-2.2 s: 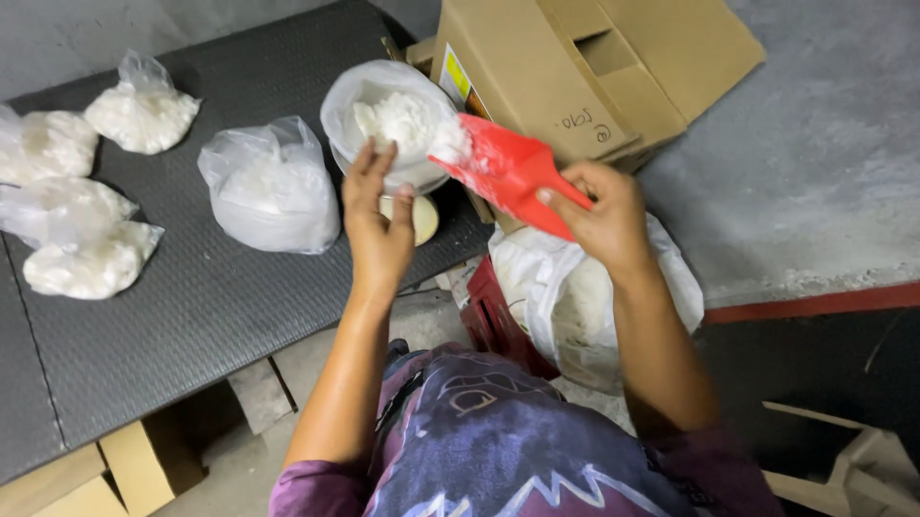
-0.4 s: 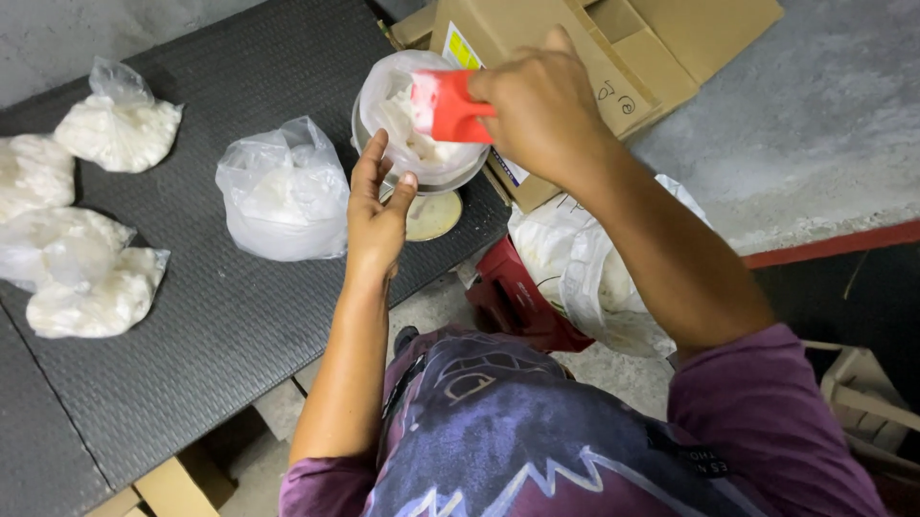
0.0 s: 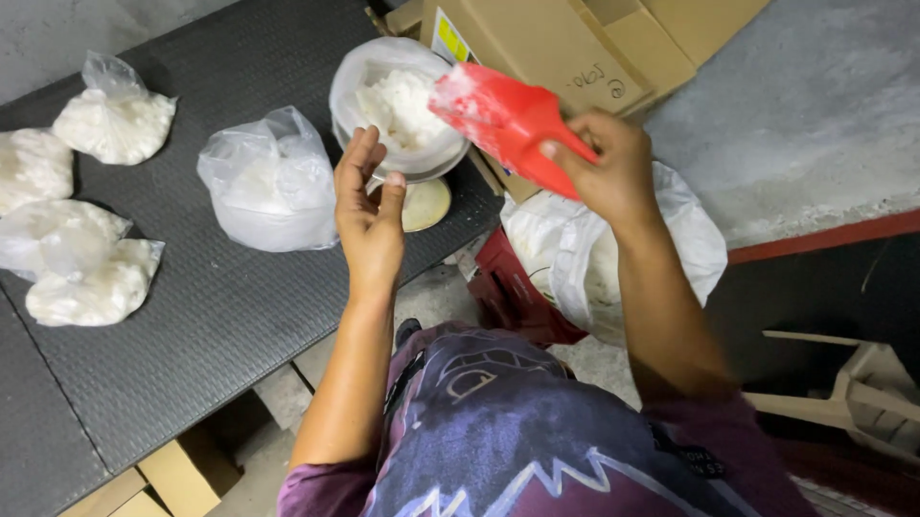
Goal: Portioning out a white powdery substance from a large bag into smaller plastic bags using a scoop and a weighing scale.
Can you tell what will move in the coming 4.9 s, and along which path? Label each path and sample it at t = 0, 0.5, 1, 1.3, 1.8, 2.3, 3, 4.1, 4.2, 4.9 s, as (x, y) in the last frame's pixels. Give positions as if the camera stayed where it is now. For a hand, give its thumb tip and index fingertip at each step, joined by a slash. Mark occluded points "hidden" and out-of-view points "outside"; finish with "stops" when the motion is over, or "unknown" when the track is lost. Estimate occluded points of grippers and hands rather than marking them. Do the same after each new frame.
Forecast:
red plastic scoop: (510, 125) (653, 225) (746, 283) (685, 278) (624, 243) (620, 240) (690, 277) (446, 110) (445, 96) (389, 72)
left hand: (401, 175)/(370, 134) (575, 228)/(577, 188) (637, 255)/(625, 252) (595, 247)/(584, 255) (601, 252)/(584, 252) (608, 253)/(595, 242) (602, 241)/(598, 213) (349, 125)/(318, 81) (356, 121)/(322, 77) (365, 123)/(344, 89)
right hand: (548, 146)/(562, 141) (684, 251)/(697, 259) (764, 302)/(779, 301) (702, 297)/(706, 288) (639, 261)/(641, 252) (632, 259)/(635, 248) (729, 307)/(740, 304) (488, 136)/(503, 132) (478, 120)/(492, 114) (410, 57)/(416, 70)

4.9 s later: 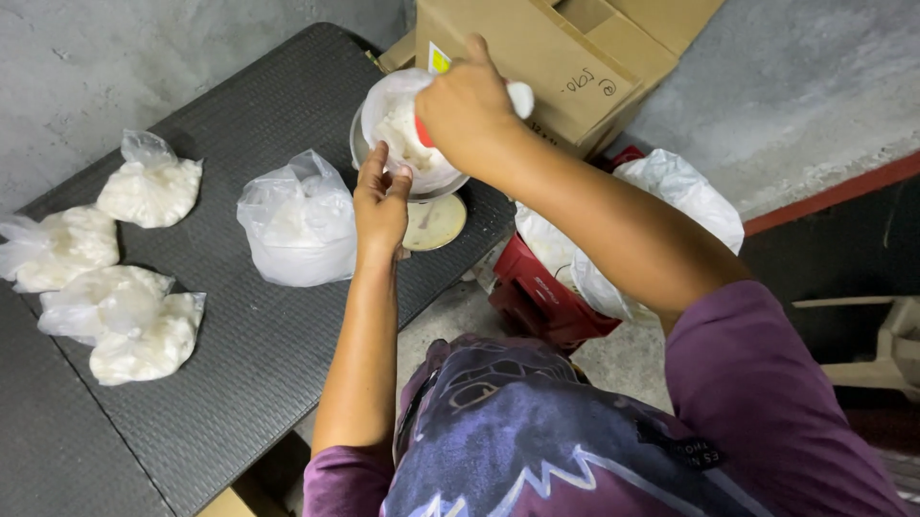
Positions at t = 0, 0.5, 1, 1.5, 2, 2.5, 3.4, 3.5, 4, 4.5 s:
red plastic scoop: (425, 124) (434, 125) (516, 130) (647, 181) (760, 238) (673, 222) (678, 230) (690, 240) (701, 247) (570, 173)
left hand: (407, 170)/(383, 142) (408, 172)/(386, 144) (435, 182)/(393, 136) (585, 206)/(562, 156) (664, 244)/(665, 205) (652, 260)/(638, 225) (647, 258)/(634, 224) (646, 259)/(634, 224) (618, 243)/(606, 204) (492, 207)/(473, 169)
right hand: (444, 108)/(450, 117) (454, 108)/(458, 117) (551, 152)/(567, 148) (680, 204)/(695, 212) (788, 258)/(800, 258) (685, 230)/(679, 227) (697, 246)/(706, 237) (715, 259)/(726, 252) (741, 269)/(752, 270) (615, 190)/(629, 188)

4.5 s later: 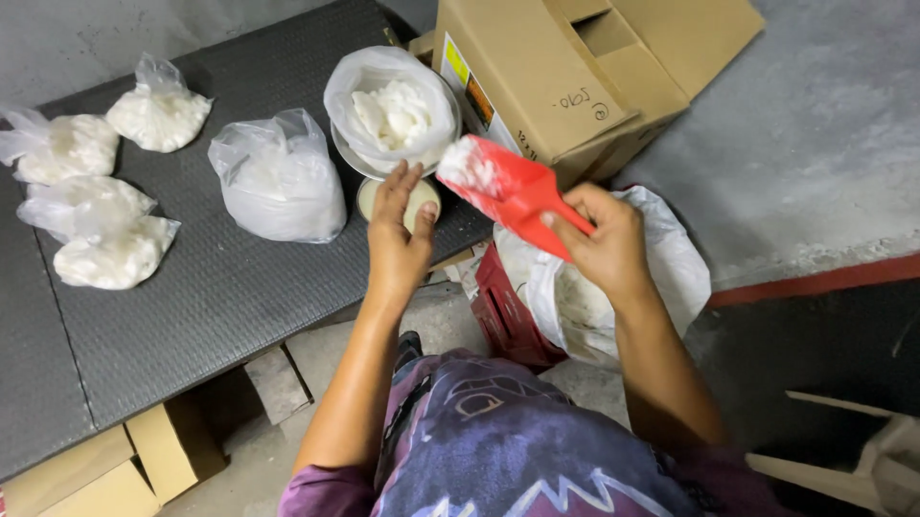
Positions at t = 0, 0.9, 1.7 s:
red plastic scoop: (510, 191) (397, 86) (453, 105)
left hand: (430, 206)/(419, 166) (385, 153)/(362, 113) (368, 156)/(347, 107)
right hand: (548, 216)/(560, 217) (414, 102)/(411, 94) (483, 135)/(488, 134)

